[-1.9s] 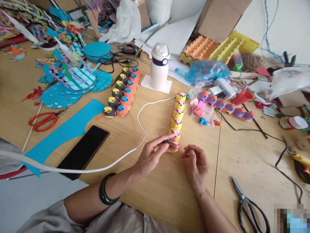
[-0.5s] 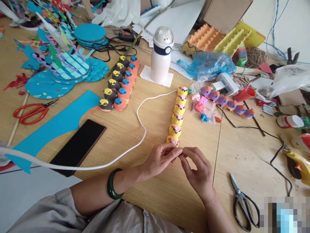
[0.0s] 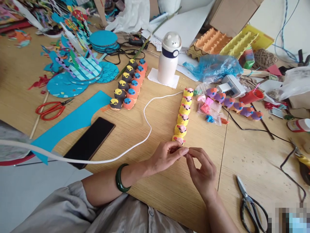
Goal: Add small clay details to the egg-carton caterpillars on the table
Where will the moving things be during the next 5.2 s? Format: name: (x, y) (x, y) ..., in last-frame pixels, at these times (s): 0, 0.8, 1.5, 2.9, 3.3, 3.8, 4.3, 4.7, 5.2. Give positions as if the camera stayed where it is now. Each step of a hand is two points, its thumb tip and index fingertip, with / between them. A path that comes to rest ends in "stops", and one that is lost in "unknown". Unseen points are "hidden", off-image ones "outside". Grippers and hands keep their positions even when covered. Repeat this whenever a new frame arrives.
left hand: (190, 149)/(184, 157) (188, 146)/(179, 156) (189, 150)/(184, 157) (173, 130)/(178, 129) (187, 148)/(188, 145) (187, 152)/(188, 153) (187, 151)/(187, 152) (186, 151)/(189, 145) (186, 151)/(189, 150)
right hand: (187, 154)/(185, 153) (186, 154)/(185, 153) (186, 155)/(184, 154) (195, 147)/(191, 151) (195, 147)/(189, 157) (191, 149)/(186, 161) (194, 149)/(185, 155) (192, 149)/(189, 153) (190, 150)/(187, 155)

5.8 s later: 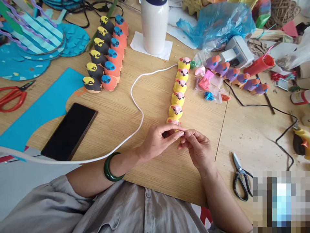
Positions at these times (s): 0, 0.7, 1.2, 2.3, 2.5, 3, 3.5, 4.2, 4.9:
lump of black clay: (166, 134) (165, 134) (166, 136) (167, 137) (166, 136) (164, 134) (164, 132) (157, 120) (157, 121)
tiny black clay strip: hidden hidden hidden (184, 133) (183, 132) (184, 131) (182, 131) (177, 130) (175, 129)
left hand: (183, 133)/(186, 131) (183, 133)/(186, 133) (184, 133)/(188, 133) (181, 134)/(184, 133) (182, 132)/(184, 135) (182, 130)/(183, 132) (182, 130)/(180, 133) (175, 117)/(176, 121) (172, 128)/(165, 126)
right hand: (186, 132)/(182, 138) (186, 131)/(181, 139) (186, 133)/(184, 139) (185, 133)/(184, 130) (185, 134)/(186, 131) (186, 134)/(187, 131) (186, 132)/(185, 131) (179, 130)/(179, 131) (177, 130)/(177, 130)

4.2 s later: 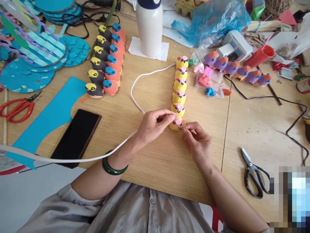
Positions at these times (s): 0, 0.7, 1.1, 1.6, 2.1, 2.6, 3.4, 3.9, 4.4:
left hand: (177, 115)/(178, 119) (176, 126)/(168, 125) (177, 125)/(168, 125) (176, 126)/(168, 125) (176, 130)/(169, 124) (178, 127)/(169, 124) (177, 127)/(168, 121) (179, 124)/(168, 118) (174, 112)/(178, 105)
right hand: (183, 128)/(183, 129) (180, 128)/(180, 128) (180, 128)/(179, 128) (179, 127)/(179, 127) (182, 127)/(180, 125) (183, 126)/(180, 125) (188, 126)/(186, 122) stops

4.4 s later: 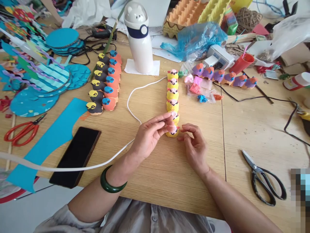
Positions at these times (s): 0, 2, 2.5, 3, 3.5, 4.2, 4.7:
yellow egg-carton caterpillar: (172, 102) (172, 102) (172, 102) (174, 105) (173, 122) (181, 131) (150, 92)
right hand: (186, 133)/(182, 129) (183, 164)/(174, 130) (190, 133)/(187, 119) (182, 123)/(183, 118) (186, 134)/(183, 129) (187, 137)/(180, 131) (153, 83)/(143, 96)

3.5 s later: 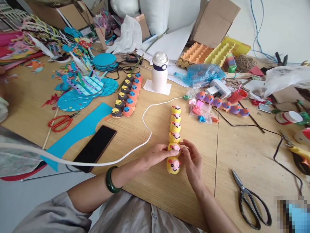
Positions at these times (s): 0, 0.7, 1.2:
yellow egg-carton caterpillar: (175, 135) (180, 143) (160, 110)
left hand: (181, 152)/(177, 157) (164, 157)/(162, 162) (136, 132)/(136, 131)
right hand: (184, 146)/(182, 141) (184, 148)/(179, 142) (166, 106)/(158, 113)

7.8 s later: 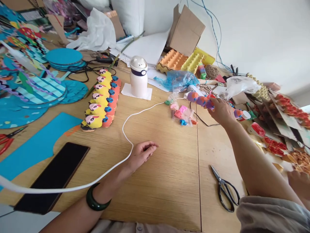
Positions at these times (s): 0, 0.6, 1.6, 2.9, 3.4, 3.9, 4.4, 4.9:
purple and orange egg-carton caterpillar: (216, 106) (161, 152) (159, 156) stops
left hand: (159, 147)/(159, 148) (151, 141)/(153, 140) (168, 145)/(171, 130) (167, 150)/(165, 148) (165, 147)/(166, 139) (165, 146)/(166, 145) (166, 147)/(167, 144) (159, 138)/(161, 138)
right hand: (209, 109)/(208, 99) (163, 160)/(155, 158) (163, 148)/(161, 142) (165, 152)/(165, 150) (166, 152)/(165, 150) (166, 151)/(166, 149) (166, 150)/(165, 149) (172, 146)/(168, 145)

